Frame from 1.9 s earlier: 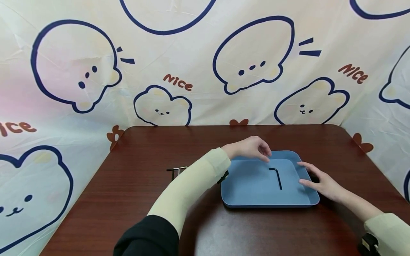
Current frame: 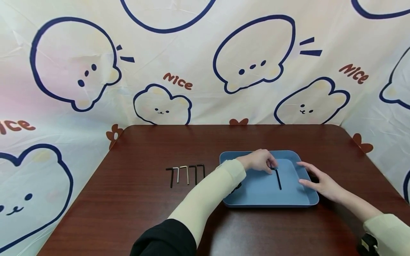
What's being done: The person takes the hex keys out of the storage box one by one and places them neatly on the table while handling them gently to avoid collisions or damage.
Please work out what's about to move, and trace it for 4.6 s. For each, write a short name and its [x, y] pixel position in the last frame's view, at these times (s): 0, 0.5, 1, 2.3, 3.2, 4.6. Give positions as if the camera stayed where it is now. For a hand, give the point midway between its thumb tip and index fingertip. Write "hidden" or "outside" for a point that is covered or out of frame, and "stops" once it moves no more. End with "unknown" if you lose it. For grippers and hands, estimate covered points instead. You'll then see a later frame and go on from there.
black hex key: [278, 177] [278, 180] [271, 182] [275, 182] [264, 170] [225, 163]
left hand: [271, 170] [269, 172] [267, 174] [272, 172] [260, 162] [219, 154]

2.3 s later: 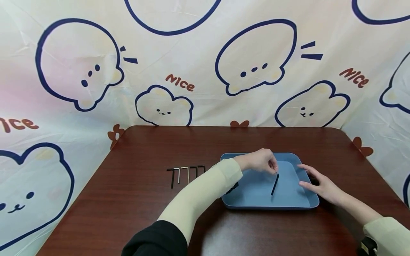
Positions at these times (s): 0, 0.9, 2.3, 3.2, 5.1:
black hex key: [275, 183] [265, 172] [226, 164] [210, 166] [215, 175]
left hand: [272, 174] [261, 163] [220, 155] [203, 158] [207, 167]

